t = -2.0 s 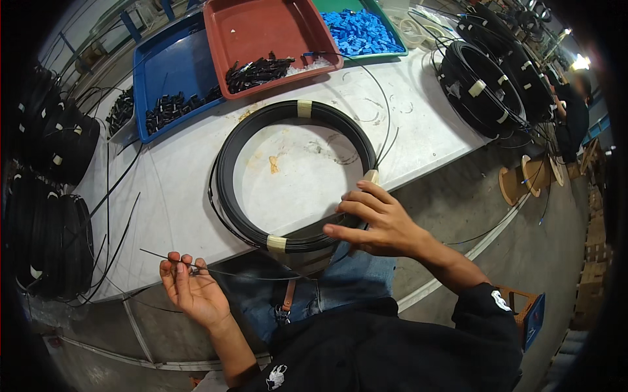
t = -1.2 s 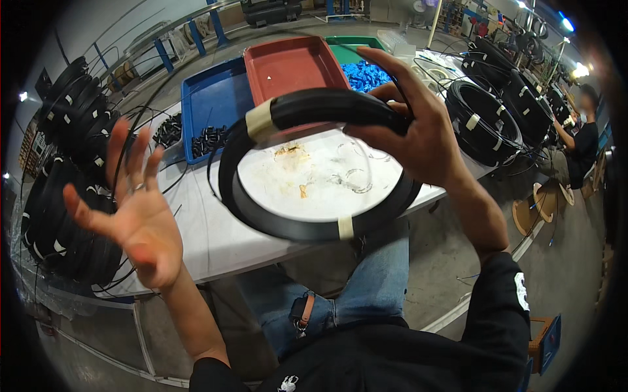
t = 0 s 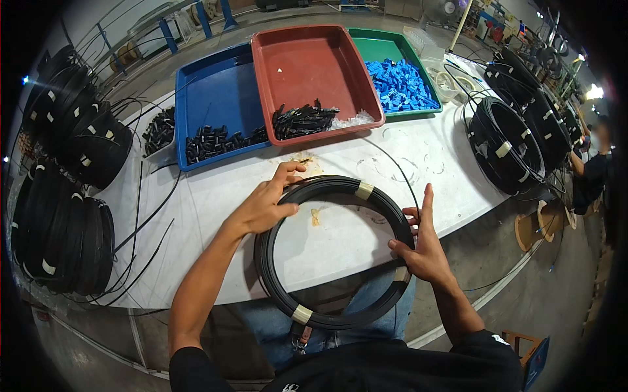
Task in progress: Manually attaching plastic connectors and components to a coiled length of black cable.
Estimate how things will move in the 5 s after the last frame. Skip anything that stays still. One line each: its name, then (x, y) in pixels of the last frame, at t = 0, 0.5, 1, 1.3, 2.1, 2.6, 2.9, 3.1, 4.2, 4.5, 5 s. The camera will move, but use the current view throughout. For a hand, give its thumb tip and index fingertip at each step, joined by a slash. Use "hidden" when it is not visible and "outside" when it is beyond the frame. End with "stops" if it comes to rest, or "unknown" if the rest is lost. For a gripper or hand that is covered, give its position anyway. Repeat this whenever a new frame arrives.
short black connector cap: hidden hidden hidden hidden hidden hidden hidden hidden hidden (233, 112) (311, 140)
left hand: (292, 205)/(298, 169) (305, 162)/(302, 151) (204, 237)/(199, 227) (236, 344)/(232, 342) (250, 199)/(249, 192) (258, 107)/(263, 93) (232, 139)/(239, 122) (233, 139)/(240, 123) (221, 150)/(226, 137) (246, 125)/(247, 108) (310, 147)/(304, 121)
right hand: (391, 243)/(428, 189) (393, 151)/(399, 130) (339, 115)/(340, 108) (332, 133)/(327, 126) (336, 129)/(337, 125) (345, 149)/(332, 139) (342, 159)/(326, 154) (343, 157)/(327, 152) (342, 160)/(326, 152) (337, 151)/(332, 142) (338, 150)/(333, 141)

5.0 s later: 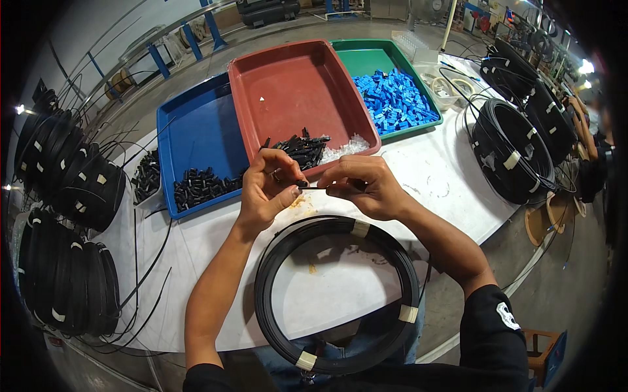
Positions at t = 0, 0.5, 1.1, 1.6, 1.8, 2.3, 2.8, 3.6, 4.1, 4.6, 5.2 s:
short black connector cap: (299, 183) (300, 183) (299, 187) (320, 199) hidden hidden hidden hidden hidden hidden hidden
long black connector body: hidden hidden hidden hidden hidden hidden (294, 124) (287, 144) (325, 151) (329, 151) (324, 157)
left hand: (299, 191)/(289, 163) (296, 192)/(283, 167) (298, 195)/(288, 176) (319, 202)/(312, 185) (281, 177)/(281, 160) (286, 144)/(286, 133) (293, 134)/(292, 115) (298, 150)/(280, 141) (321, 162)/(322, 138) (320, 162)/(324, 133) (316, 164)/(331, 144)
right hand: (330, 191)/(323, 184) (332, 190)/(326, 185) (331, 187)/(326, 184) (326, 203)/(324, 188) (333, 192)/(325, 183) (330, 206)/(311, 201) (331, 208)/(311, 200) (335, 188)/(317, 173) (333, 181)/(324, 154) (333, 178)/(331, 158) (332, 182)/(329, 165)

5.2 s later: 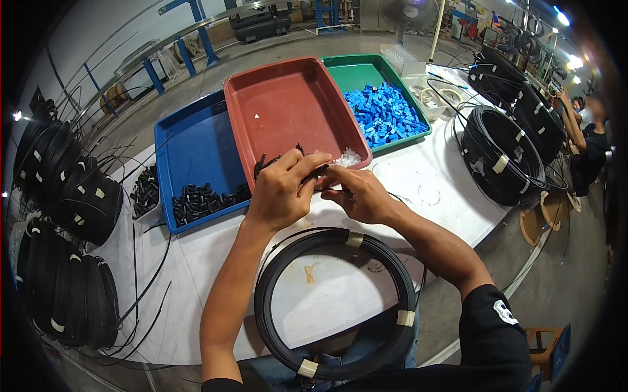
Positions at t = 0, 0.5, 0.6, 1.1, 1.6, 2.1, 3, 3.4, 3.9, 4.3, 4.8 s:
long black connector body: (318, 171) (318, 176) (314, 174) (297, 169) (315, 177) (313, 178) (319, 181) (320, 183) (320, 183) (323, 190) (331, 183)
left hand: (310, 178)/(324, 159) (309, 181)/(318, 167) (303, 178)/(311, 162) (296, 173)/(302, 162) (303, 180)/(313, 170) (303, 182)/(313, 169) (316, 183)/(319, 173) (319, 182)/(323, 176) (314, 183)/(323, 176) (302, 191)/(322, 182) (324, 186)/(330, 177)
right hand: (326, 195)/(323, 179) (324, 197)/(317, 181) (326, 195)/(318, 183) (334, 182)/(331, 179) (335, 181)/(333, 176) (334, 186)/(331, 178) (335, 187)/(335, 178) (334, 189)/(335, 181) (333, 191)/(336, 184) (335, 195)/(337, 194) (345, 182)/(342, 186)

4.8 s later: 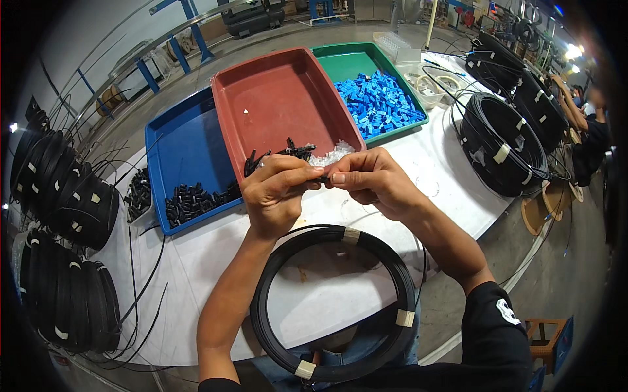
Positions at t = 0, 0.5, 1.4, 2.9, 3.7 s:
long black connector body: (321, 178) (318, 181) (318, 190) (312, 185) (315, 193)
left hand: (314, 182)/(319, 172) (306, 182)/(320, 173) (299, 194)/(318, 184) (315, 190)/(314, 178) (316, 200)/(316, 185)
right hand: (334, 177)/(333, 181) (330, 184)/(328, 183) (328, 192)/(329, 191) (332, 190)/(331, 181) (332, 195)/(332, 196)

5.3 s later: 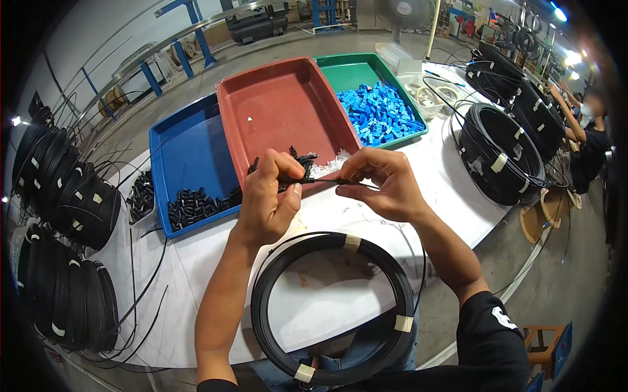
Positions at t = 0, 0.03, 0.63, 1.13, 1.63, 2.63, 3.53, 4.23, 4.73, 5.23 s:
short black connector cap: (345, 180) (345, 179) (343, 186) (342, 191) (324, 197) hidden (328, 193) (333, 197) (333, 203) (336, 205)
long black connector body: (301, 180) (300, 180) (322, 187) (331, 192) (318, 199) hidden (321, 196) (326, 199) (326, 205) (329, 208)
left hand: (298, 189)/(295, 177) (298, 187)/(294, 176) (317, 189)/(314, 183) (329, 193)/(321, 180) (311, 205)/(299, 221) (321, 216)/(307, 217) (316, 206)/(303, 216) (320, 208)/(308, 218) (323, 212)/(310, 219) (327, 215)/(315, 222)
right hand: (340, 195)/(342, 175) (338, 190)/(343, 174) (337, 189)/(334, 187) (338, 194)/(341, 185) (337, 198)/(334, 196) (336, 211)/(331, 202) (334, 199)/(330, 190) (341, 196)/(336, 189) (334, 208)/(334, 198) (342, 203)/(336, 197)

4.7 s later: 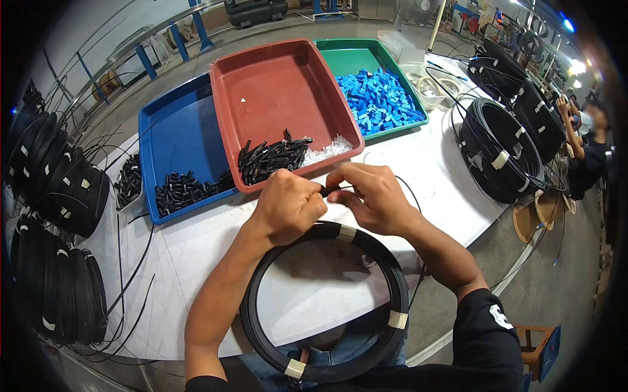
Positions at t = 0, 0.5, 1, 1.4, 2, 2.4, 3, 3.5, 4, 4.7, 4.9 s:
short black connector cap: (331, 191) (334, 193) (331, 190) (331, 197) (334, 191) (329, 189) (333, 181) (331, 177) (332, 184) hidden hidden
long black connector body: (323, 193) (326, 195) (324, 192) (324, 200) (326, 193) (321, 191) (326, 182) (319, 180) (323, 184) hidden hidden
left hand: (319, 200)/(305, 206) (323, 204)/(310, 210) (319, 199)/(303, 210) (317, 208)/(300, 208) (323, 204)/(309, 210) (317, 197)/(303, 209) (314, 169)/(313, 203) (308, 172)/(301, 200) (314, 188)/(302, 202) (308, 187)/(302, 193) (301, 176)/(300, 179)
right hand: (331, 196)/(332, 186) (340, 191)/(334, 185) (344, 188)/(336, 182) (335, 199)/(330, 188) (337, 194)/(332, 185) (334, 192)/(329, 183) (337, 184)/(335, 177) (339, 180)/(339, 172) (337, 184)/(337, 179) (332, 197)/(321, 190) (344, 185)/(329, 177)

